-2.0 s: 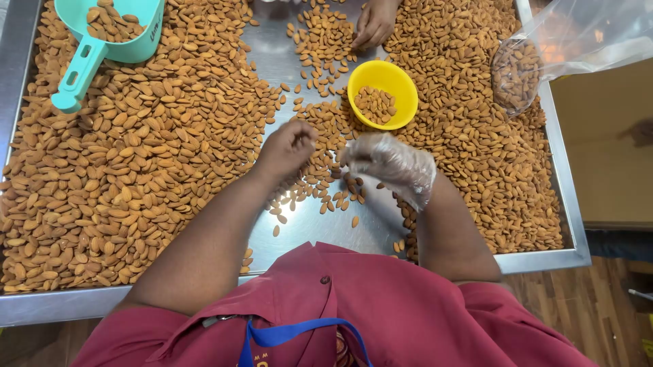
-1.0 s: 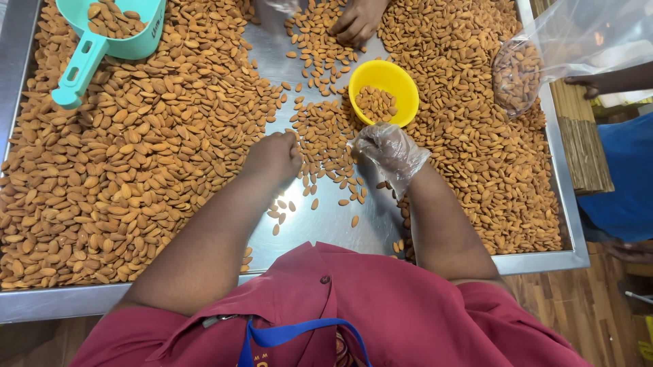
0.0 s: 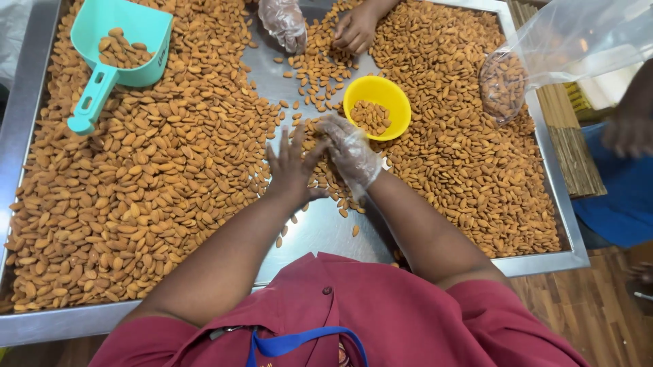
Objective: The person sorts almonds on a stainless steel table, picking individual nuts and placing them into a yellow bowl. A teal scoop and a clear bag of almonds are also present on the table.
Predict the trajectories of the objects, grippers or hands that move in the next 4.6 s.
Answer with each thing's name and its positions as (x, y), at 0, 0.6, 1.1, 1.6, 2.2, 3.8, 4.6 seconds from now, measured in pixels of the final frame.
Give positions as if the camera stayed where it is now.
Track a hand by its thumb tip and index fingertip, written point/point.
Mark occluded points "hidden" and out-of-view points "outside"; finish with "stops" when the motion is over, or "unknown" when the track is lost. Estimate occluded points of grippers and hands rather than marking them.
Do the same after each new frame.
small heap of almonds: (322, 163) (329, 176) (318, 159) (332, 170) (324, 168) (329, 154) (322, 172)
left hand: (326, 192)/(327, 138) (325, 197)/(322, 150) (318, 182)/(311, 150) (332, 168)/(330, 123) (289, 138)/(288, 126) (304, 150)/(299, 137) (313, 152)/(319, 140)
right hand: (321, 138)/(316, 126) (330, 204)/(330, 156) (308, 175)/(311, 151) (372, 119)/(358, 116) (329, 211)/(328, 215) (329, 174)/(334, 179) (316, 164)/(313, 146)

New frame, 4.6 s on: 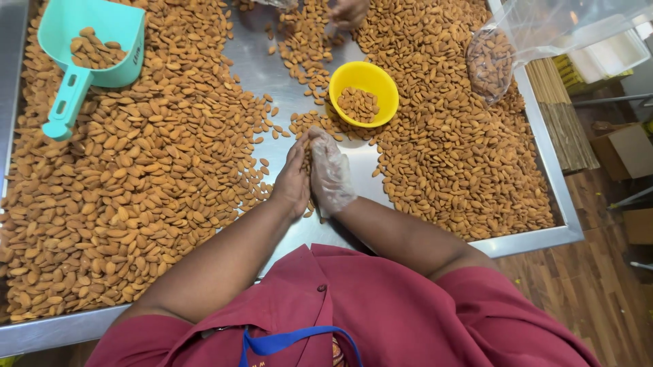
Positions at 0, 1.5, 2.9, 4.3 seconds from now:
small heap of almonds: (308, 163) (305, 135) (297, 136) (328, 175)
left hand: (298, 143)/(305, 131) (288, 136)/(283, 123) (297, 136)/(294, 121) (266, 128)/(265, 121)
right hand: (300, 155)/(297, 137) (299, 167)/(303, 141) (332, 121)/(323, 120) (334, 235)/(336, 234)

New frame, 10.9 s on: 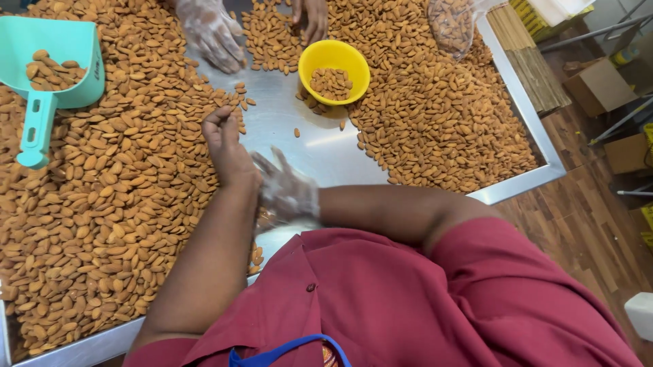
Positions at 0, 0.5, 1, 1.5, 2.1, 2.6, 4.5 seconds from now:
small heap of almonds: (265, 212) (229, 137) (288, 163) (290, 161) (290, 161) (276, 151) (256, 162)
left hand: (233, 118)/(227, 113) (227, 128)/(219, 116) (258, 132)/(263, 128) (261, 136)/(267, 128) (261, 208)/(247, 153) (280, 173)/(270, 132) (243, 145)/(248, 134)
right hand: (256, 236)/(237, 191) (254, 205)/(240, 165) (277, 187)/(268, 157) (303, 127)/(290, 117) (338, 170)/(330, 123) (280, 169)/(269, 135) (312, 139)/(309, 136)

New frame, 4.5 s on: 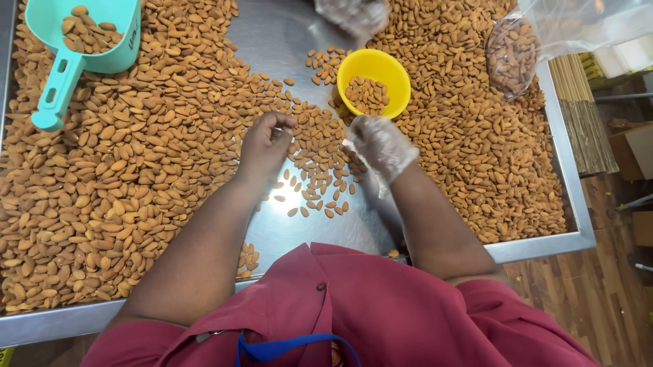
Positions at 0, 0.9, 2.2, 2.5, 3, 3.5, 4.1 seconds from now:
small heap of almonds: (319, 148) (319, 148) (313, 134) (303, 143) (307, 157) (310, 135) (308, 129)
left hand: (288, 134)/(295, 125) (276, 202)/(276, 147) (293, 169)/(292, 150) (285, 155)/(291, 131) (305, 180)/(296, 140) (289, 133)/(288, 96) (297, 173)/(302, 172)
right hand: (351, 142)/(348, 138) (340, 208)/(351, 144) (330, 156)/(327, 140) (301, 165)/(306, 120) (312, 179)/(305, 143) (346, 140)/(336, 121) (326, 164)/(325, 169)

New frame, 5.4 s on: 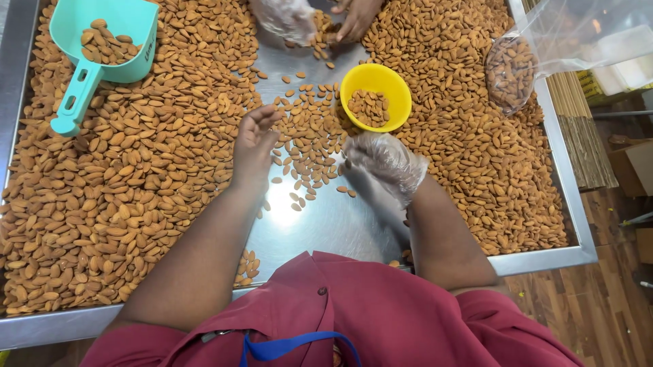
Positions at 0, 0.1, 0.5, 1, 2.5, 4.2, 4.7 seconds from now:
small heap of almonds: (310, 141) (310, 141) (310, 141) (310, 141) (312, 163) (311, 165) (322, 154)
left hand: (277, 135)/(274, 111) (275, 134)/(272, 117) (280, 136)/(276, 124) (274, 133)/(267, 122) (325, 182)/(302, 123) (267, 128)/(267, 121) (289, 135)/(288, 127)
right hand: (350, 154)/(344, 154) (356, 182)/(355, 181) (338, 156)/(337, 159) (332, 162)/(332, 154) (301, 154)/(296, 133) (321, 224)/(326, 217) (326, 188)/(336, 155)

